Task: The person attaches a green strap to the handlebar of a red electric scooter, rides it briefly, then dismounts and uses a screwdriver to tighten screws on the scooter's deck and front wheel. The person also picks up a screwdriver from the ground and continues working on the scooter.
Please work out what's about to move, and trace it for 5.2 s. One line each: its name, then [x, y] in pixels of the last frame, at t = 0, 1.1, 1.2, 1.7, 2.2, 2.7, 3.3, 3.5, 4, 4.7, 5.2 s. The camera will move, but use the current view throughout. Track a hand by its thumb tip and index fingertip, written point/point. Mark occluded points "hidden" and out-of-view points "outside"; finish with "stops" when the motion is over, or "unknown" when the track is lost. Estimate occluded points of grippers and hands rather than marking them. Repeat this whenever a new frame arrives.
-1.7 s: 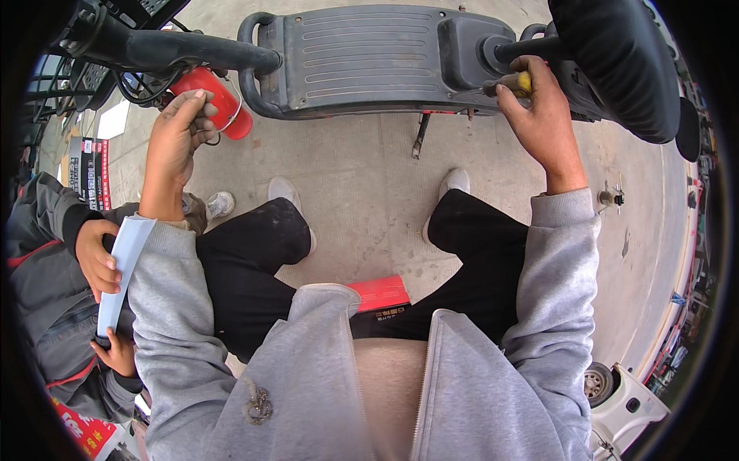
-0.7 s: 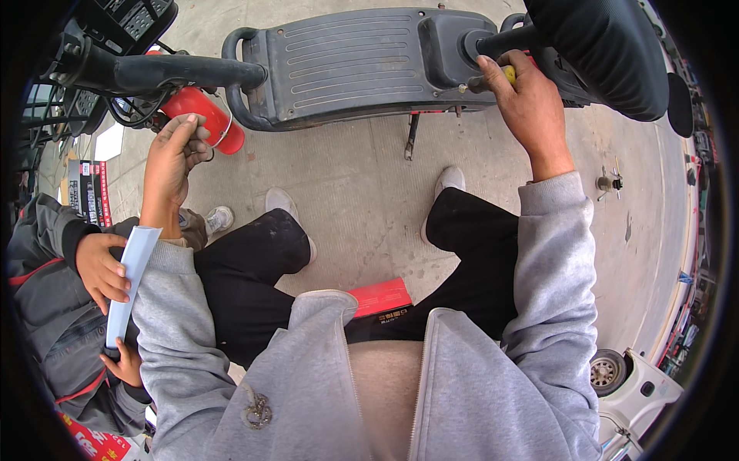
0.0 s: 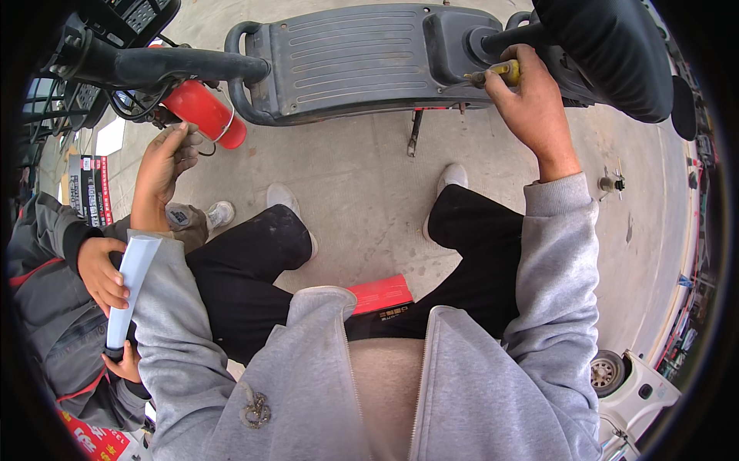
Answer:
yellow and black screwdriver: [494, 74] [493, 68] [491, 70] [504, 75] [505, 75] [497, 76] [494, 75] [496, 76] [501, 75] [549, 101] [565, 122]
left hand: [180, 125]/[191, 128] [123, 176]/[132, 174] [122, 176]/[132, 173] [127, 173]/[137, 170] [110, 193]/[116, 187] [123, 180]/[129, 176] [131, 164]/[138, 160] [134, 161]/[141, 158] [171, 143]/[177, 151] [363, 110]/[362, 99] [438, 85]/[438, 83]
right hand: [487, 64]/[506, 57] [483, 62]/[501, 51] [481, 61]/[499, 49] [497, 70]/[515, 60] [503, 59]/[520, 63] [497, 66]/[515, 63] [503, 74]/[511, 54] [499, 68]/[515, 55] [500, 73]/[509, 55] [552, 104]/[561, 86] [572, 129]/[580, 114]

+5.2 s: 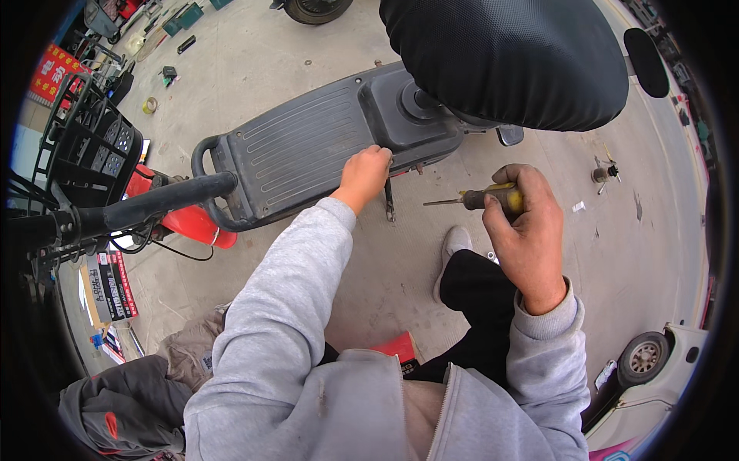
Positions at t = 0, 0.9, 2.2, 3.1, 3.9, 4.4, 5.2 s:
yellow and black screwdriver: [486, 199] [506, 227] [382, 185] [217, 120] [189, 141] [184, 141] [183, 152]
left hand: [387, 166]/[388, 164] [397, 172]/[392, 171] [281, 231]/[266, 176] [266, 207]/[270, 179] stops
right hand: [496, 204]/[504, 184] [508, 226]/[519, 206] [382, 184]/[404, 161] [214, 117]/[221, 93] [184, 143]/[187, 122] [175, 149]/[190, 126] [168, 147]/[183, 131]

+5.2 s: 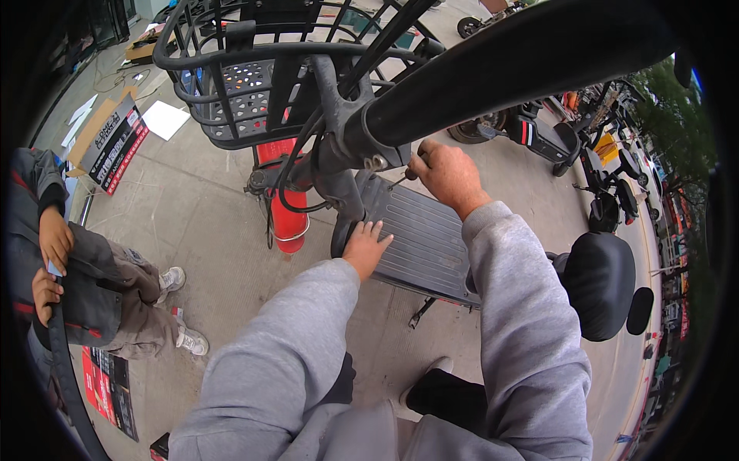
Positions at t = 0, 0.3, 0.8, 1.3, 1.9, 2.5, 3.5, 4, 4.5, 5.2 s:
left hand: [374, 248]/[390, 234] [372, 245]/[387, 229] [445, 120]/[433, 106] [461, 132]/[436, 130] [455, 129]/[432, 124] [454, 129]/[431, 125] [458, 126]/[432, 126] [448, 139]/[427, 141] [410, 186]/[404, 184] [423, 187]/[421, 180]
right hand: [410, 158]/[423, 160] [412, 158]/[422, 153] [408, 146]/[420, 139] [400, 149]/[402, 134] [397, 147]/[401, 133] [398, 152]/[397, 140] [398, 154]/[399, 134] [411, 217]/[418, 196] [503, 368]/[499, 357] [526, 377]/[525, 367]

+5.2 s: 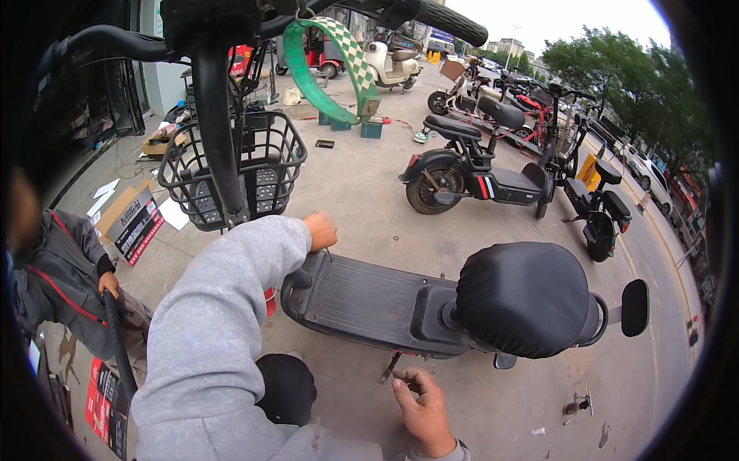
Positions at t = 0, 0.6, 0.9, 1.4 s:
left hand: [316, 245]/[316, 241] [310, 235]/[307, 231] stops
right hand: [393, 383]/[396, 375] [380, 362]/[383, 353] [381, 361]/[385, 352] [390, 362]/[391, 354]

